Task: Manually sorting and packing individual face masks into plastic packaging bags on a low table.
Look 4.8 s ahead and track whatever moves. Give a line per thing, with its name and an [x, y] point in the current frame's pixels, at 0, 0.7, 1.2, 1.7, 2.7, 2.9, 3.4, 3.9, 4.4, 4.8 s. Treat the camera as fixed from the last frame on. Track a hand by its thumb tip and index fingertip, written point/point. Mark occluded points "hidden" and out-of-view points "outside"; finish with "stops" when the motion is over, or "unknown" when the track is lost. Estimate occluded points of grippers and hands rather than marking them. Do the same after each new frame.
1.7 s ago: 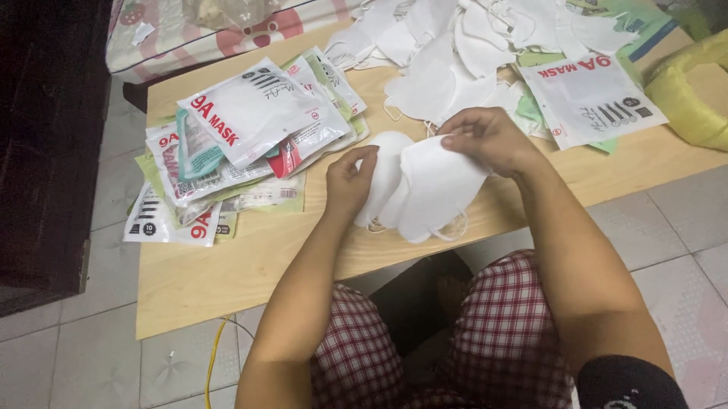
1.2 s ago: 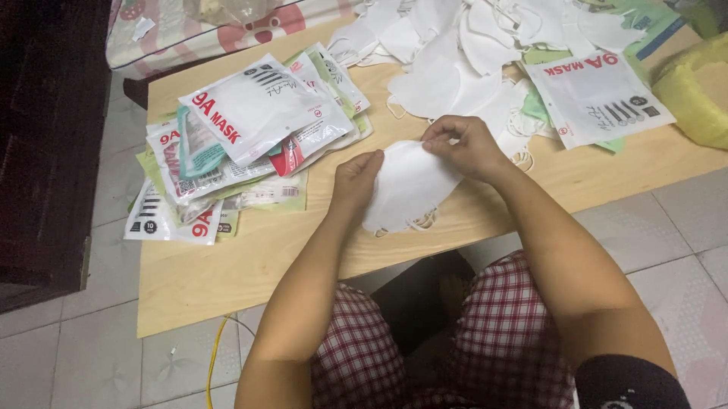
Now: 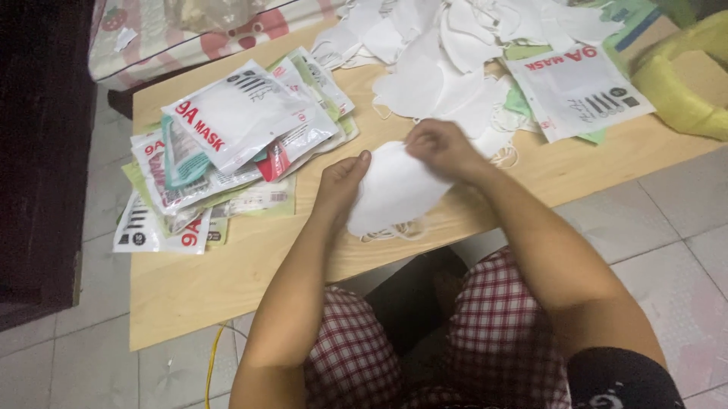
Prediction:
white face mask: [398, 187] [383, 182] [383, 185] [379, 187] hidden hidden hidden hidden hidden hidden
white face mask: hidden [464, 118] [462, 125] [453, 150] [389, 189] [383, 190] [381, 190] hidden hidden hidden
white face mask: [412, 85] [412, 85] [412, 85] [412, 85] [412, 85] [412, 85] [417, 85] [378, 168] [382, 190] [384, 193]
left hand: [364, 157]/[371, 165] [357, 162]/[349, 134] [358, 171]/[366, 159] [355, 170]/[361, 159] [365, 172]/[356, 160] [361, 169]/[351, 146] [354, 174]/[360, 163] [319, 141]/[342, 158] [350, 173]/[347, 167] [359, 179]/[362, 164]
right hand: [411, 154]/[407, 145] [477, 137]/[469, 118] [483, 127]/[493, 100] [472, 147]/[486, 132] [403, 176]/[401, 169] [430, 113]/[434, 102] [424, 109]/[436, 95] [396, 144]/[399, 131] [471, 133]/[458, 104] [467, 105]/[459, 101]

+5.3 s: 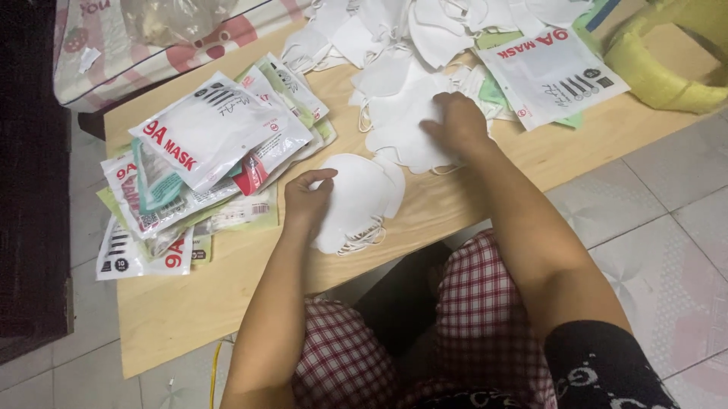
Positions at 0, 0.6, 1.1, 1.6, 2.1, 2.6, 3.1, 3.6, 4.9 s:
white face mask: [412, 127] [409, 124] [363, 199] [362, 198] hidden hidden hidden hidden hidden
white face mask: hidden hidden [452, 130] [437, 151] [402, 165] [371, 195] [357, 194] [357, 192] hidden
white face mask: hidden hidden hidden hidden hidden [398, 108] [401, 114] [407, 108] [358, 188]
left hand: [328, 186]/[334, 175] [324, 171]/[328, 171] [338, 179]/[335, 179] [336, 178]/[335, 176] [330, 168]/[332, 169] [346, 172]/[351, 168] [330, 171]/[337, 167] [327, 171]/[333, 168] [321, 169]/[325, 164]
right hand: [428, 126]/[436, 102] [424, 109]/[419, 97] [366, 176]/[363, 162] [447, 128]/[455, 110] [418, 130]/[420, 120] [372, 170]/[370, 163] [416, 117]/[432, 98] [431, 94]/[435, 87] [413, 111]/[415, 104]

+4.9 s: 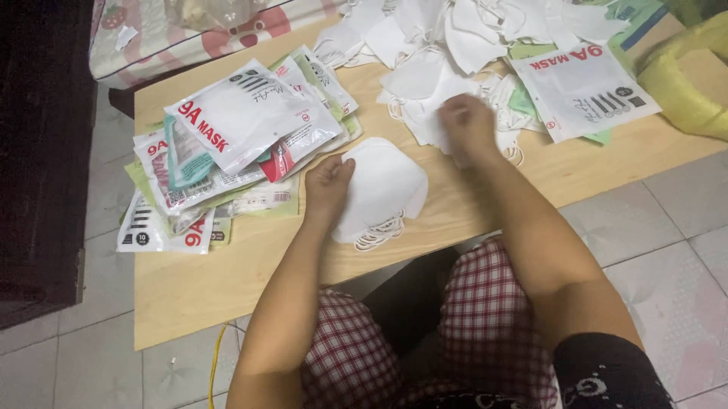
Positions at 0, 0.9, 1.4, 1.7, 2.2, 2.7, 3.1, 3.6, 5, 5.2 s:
white face mask: [438, 114] [429, 123] [419, 128] [407, 165] [371, 196] [374, 184] [372, 184] [369, 183] hidden hidden
white face mask: hidden hidden hidden hidden hidden hidden [460, 125] [458, 97] [367, 173] [366, 173]
small bunch of white face masks: hidden hidden hidden hidden [474, 140] [474, 140] [474, 140] [474, 140] [447, 129] [446, 128]
left hand: [346, 163]/[350, 158] [339, 159]/[345, 156] [333, 153]/[337, 149] [334, 153]/[340, 150] [335, 161]/[341, 158] [353, 165]/[351, 159] [347, 162]/[340, 148] [341, 164]/[342, 163] [333, 159]/[332, 153] [334, 158]/[334, 153]
right hand: [443, 113]/[445, 106] [461, 102]/[461, 92] [448, 125]/[432, 115] [425, 152]/[424, 148] [391, 150]/[392, 158] [381, 153]/[380, 155] [451, 122]/[471, 101] [488, 86]/[488, 71] [447, 148]/[443, 113] [450, 156]/[443, 110]

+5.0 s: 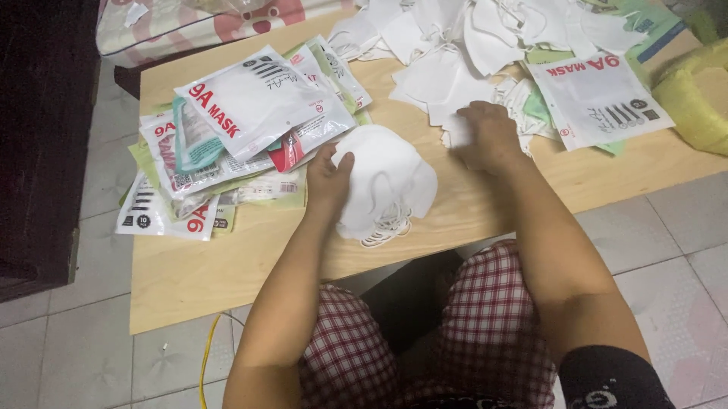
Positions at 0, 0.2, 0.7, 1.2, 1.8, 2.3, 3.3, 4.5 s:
stack of white face masks: [384, 184] [383, 183] [383, 185] [382, 187] [361, 175] [364, 187] [383, 191] [383, 192]
white face mask: hidden hidden hidden hidden hidden [360, 177] [377, 186] [379, 189]
small bunch of white face masks: [466, 131] [464, 130] [465, 116] [462, 128] [486, 112] [486, 112] [480, 128] [476, 130]
left hand: [347, 155]/[346, 148] [349, 153]/[348, 148] [351, 156]/[350, 149] [352, 157]/[352, 148] [336, 154]/[326, 138] [340, 158]/[337, 144] [361, 174]/[370, 164] [361, 173]/[371, 164]
right hand: [462, 150]/[460, 114] [464, 158]/[460, 111] [480, 124]/[469, 102] [505, 154]/[490, 136] [439, 92]/[439, 91] [383, 153]/[380, 145] [477, 135]/[500, 106] [522, 114]/[518, 98]

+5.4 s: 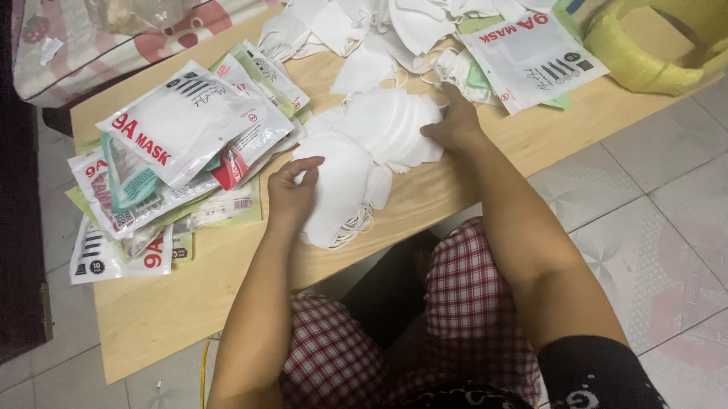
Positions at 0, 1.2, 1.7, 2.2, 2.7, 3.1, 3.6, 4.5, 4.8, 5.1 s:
stack of white face masks: [339, 187] [345, 197] [344, 198] [353, 199] [344, 198] [342, 184] [340, 186] [333, 200] [336, 194] [335, 189]
white face mask: [328, 123] [328, 123] [322, 136] [330, 91] [356, 150] [340, 167] [336, 166] hidden hidden hidden
white face mask: hidden hidden hidden hidden hidden [390, 115] [394, 115] [326, 149] [330, 160] [322, 164]
left hand: [315, 173]/[322, 161] [316, 171]/[315, 161] [317, 171]/[321, 165] [323, 174]/[325, 168] [324, 152]/[283, 132] [301, 153]/[309, 143] [296, 155]/[300, 144] [295, 154]/[288, 146] [300, 155]/[299, 146] [290, 162]/[258, 135]
right hand: [422, 127]/[445, 83] [423, 112]/[424, 94] [325, 150]/[312, 117] [347, 77]/[345, 70] [369, 138]/[365, 125] [400, 127]/[406, 109] [409, 138]/[401, 121] [334, 190]/[340, 179] [365, 149]/[365, 145] [387, 133]/[386, 116]

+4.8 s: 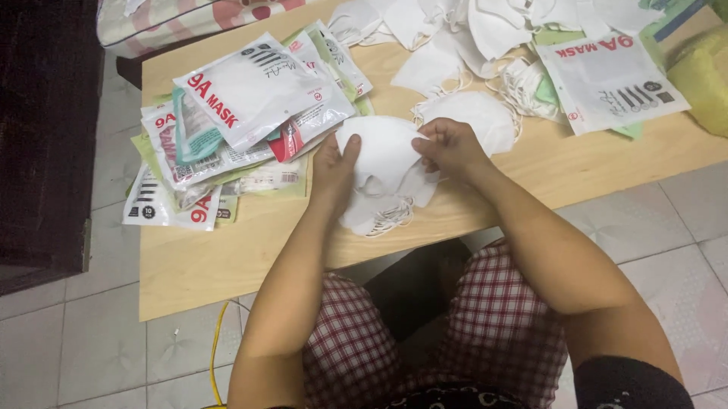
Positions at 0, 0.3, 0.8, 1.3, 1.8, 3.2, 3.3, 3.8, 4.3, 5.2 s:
small bunch of white face masks: [472, 120] [466, 126] [471, 125] [506, 131] stops
white face mask: hidden hidden [449, 121] [448, 123] [388, 158] [386, 158] [386, 157] hidden hidden hidden
white face mask: hidden hidden hidden hidden hidden [446, 123] [446, 125] [403, 153] [396, 148] [375, 153]
white face mask: hidden hidden hidden hidden hidden hidden hidden [486, 117] [486, 117] [438, 94]
left hand: [355, 138]/[354, 129] [345, 142]/[319, 111] [353, 145]/[363, 133] [353, 136]/[354, 125] [363, 144]/[360, 138] [363, 153]/[360, 126] [363, 154]/[361, 126] [372, 154]/[366, 126] [388, 152]/[342, 125] [354, 153]/[345, 138]
right hand: [417, 142]/[417, 138] [441, 130]/[444, 113] [448, 148]/[457, 119] [453, 124]/[464, 113] [378, 164]/[383, 123] [454, 127]/[481, 102] [455, 129]/[475, 107] [417, 119]/[413, 121] [397, 147]/[396, 133] [464, 89]/[460, 74]

